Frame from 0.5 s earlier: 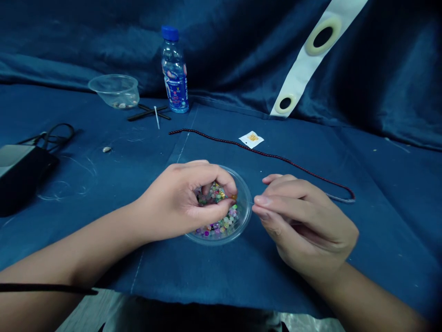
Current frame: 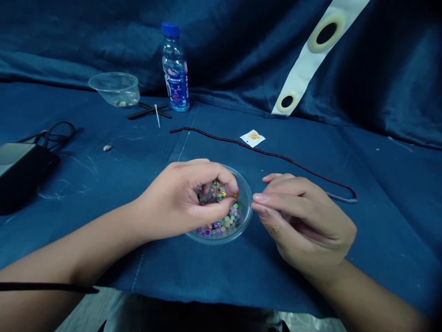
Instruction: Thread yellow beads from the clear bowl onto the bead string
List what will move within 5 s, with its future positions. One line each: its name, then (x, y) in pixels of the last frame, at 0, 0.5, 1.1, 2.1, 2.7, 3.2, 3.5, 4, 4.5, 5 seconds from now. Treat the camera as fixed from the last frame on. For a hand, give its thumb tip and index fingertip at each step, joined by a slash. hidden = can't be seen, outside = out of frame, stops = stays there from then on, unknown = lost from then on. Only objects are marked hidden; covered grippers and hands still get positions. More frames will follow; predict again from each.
bead string with yellow beads: (343, 200) (341, 228) (341, 230) (342, 229) (276, 223) (342, 230) (342, 230) (344, 230) (344, 232) (352, 234)
left hand: (227, 199)/(234, 198) (226, 198)/(233, 199) (235, 199)/(240, 197) (230, 193)/(233, 189) (228, 188)/(232, 184) (226, 196)/(237, 191) (225, 196)/(237, 188) (220, 186)/(233, 170) (205, 160)/(212, 149) (220, 197)/(233, 201)
right hand: (253, 205)/(250, 205) (246, 202)/(242, 203) (244, 198)/(240, 199) (259, 207)/(260, 207) (277, 184)/(267, 187) (242, 201)/(241, 192) (241, 201)/(239, 203) (247, 195)/(244, 198) (250, 189)/(249, 193) (258, 184)/(255, 189)

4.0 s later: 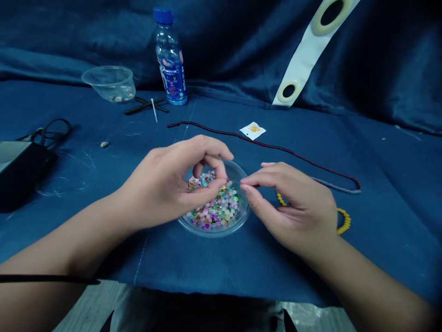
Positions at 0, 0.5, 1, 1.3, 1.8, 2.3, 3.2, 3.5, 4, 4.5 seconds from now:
bead string with yellow beads: (347, 220) (347, 222) (355, 224) (349, 217) (341, 216) (346, 218) (292, 194) (363, 214) (361, 215) (357, 215)
yellow bead: hidden hidden hidden hidden hidden hidden (236, 175) (231, 166) (233, 170) (234, 170)
left hand: (218, 179)/(230, 162) (202, 153)/(208, 142) (219, 191)/(233, 195) (225, 208)/(220, 213) (223, 193)/(224, 193) (228, 199)/(220, 198) (236, 179)/(237, 177) (228, 169)/(230, 170) (231, 173)/(237, 173) (233, 175)/(239, 174)
right hand: (246, 187)/(243, 191) (249, 182)/(248, 185) (258, 176)/(254, 181) (259, 175)/(255, 181) (260, 173)/(257, 180) (261, 172)/(257, 180) (270, 178)/(271, 183) (268, 179)/(262, 184) (267, 176)/(261, 181) (265, 176)/(260, 180)

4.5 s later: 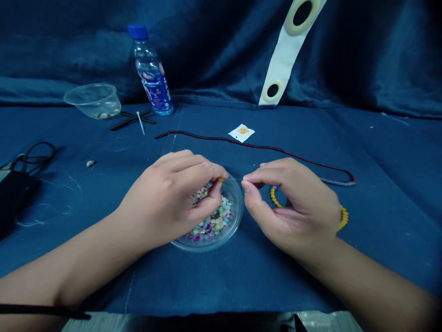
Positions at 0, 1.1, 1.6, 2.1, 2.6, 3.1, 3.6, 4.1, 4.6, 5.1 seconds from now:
bead string with yellow beads: (344, 218) (341, 217) (341, 217) (342, 218) (339, 219) (338, 218) (338, 220) (335, 221) stops
yellow bead: (221, 179) (226, 185) (230, 183) (234, 186) hidden hidden hidden hidden hidden hidden
left hand: (219, 184)/(226, 183) (221, 190)/(228, 188) (224, 190)/(236, 183) (225, 186)/(231, 184) (221, 179)/(225, 180) (219, 178)/(227, 170) (222, 186)/(234, 173) (208, 181)/(226, 159) (182, 187)/(184, 196) (194, 196)/(198, 206)
right hand: (251, 182)/(245, 189) (242, 187)/(234, 192) (241, 187)/(236, 190) (236, 189)/(233, 188) (243, 189)/(242, 190) (241, 188)/(241, 176) (237, 186)/(232, 191) (241, 182)/(237, 187) (243, 181)/(241, 187) (243, 181)/(241, 188)

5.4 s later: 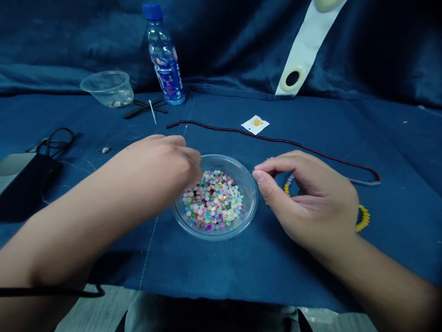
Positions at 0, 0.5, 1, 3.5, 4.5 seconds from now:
bead string with yellow beads: (365, 218) (358, 218) (356, 218) (359, 220) (287, 209)
left hand: (180, 175)/(176, 190) (180, 175)/(188, 188) (190, 180)/(196, 191) unknown
right hand: (258, 173)/(256, 178) (257, 173)/(255, 178) (257, 174)/(256, 179) (260, 173)/(259, 178) (281, 168)/(281, 171)

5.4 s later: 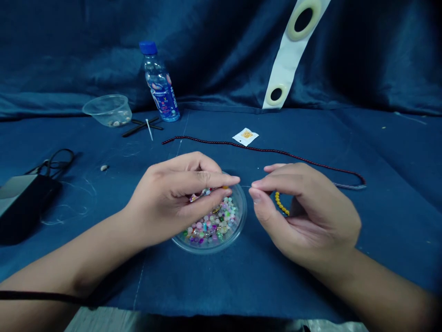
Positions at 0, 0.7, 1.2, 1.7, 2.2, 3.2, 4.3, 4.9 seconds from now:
bead string with yellow beads: (280, 205) (278, 196) (285, 206) (348, 186) (355, 221) (353, 222) (348, 222) (348, 223)
yellow bead: (226, 187) (226, 187) (224, 187) (225, 188) (228, 193) (235, 190) (265, 181) hidden
left hand: (224, 192)/(242, 185) (228, 198)/(252, 187) (230, 198)/(251, 182) (231, 201)/(254, 185) (232, 204)/(253, 196) (227, 194)/(239, 194) (217, 168)/(216, 169) (204, 151)/(203, 154)
right hand: (256, 189)/(255, 194) (253, 190)/(252, 190) (252, 197)/(250, 203) (251, 198)/(247, 204) (243, 195)/(238, 200) (239, 192)/(235, 194) (253, 185)/(256, 181) (260, 178)/(262, 176)

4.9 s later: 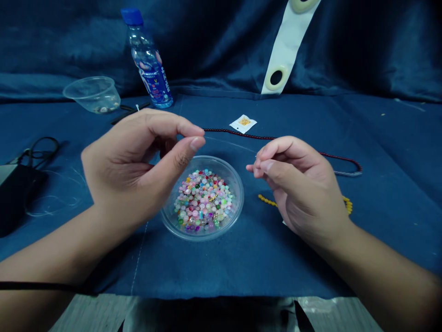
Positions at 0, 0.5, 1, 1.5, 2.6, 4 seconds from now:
bead string with yellow beads: (348, 206) (351, 208) (345, 208) (356, 209) (356, 209) (362, 205)
left hand: (197, 134)/(196, 137) (223, 170)/(229, 172) (222, 179)/(230, 181) (181, 183)/(186, 180) (175, 181)/(179, 186) (225, 175)/(223, 171)
right hand: (258, 164)/(260, 161) (232, 185)/(229, 176) (234, 179)/(230, 184) (244, 172)/(241, 181) (245, 173)/(243, 181) (251, 171)/(248, 179)

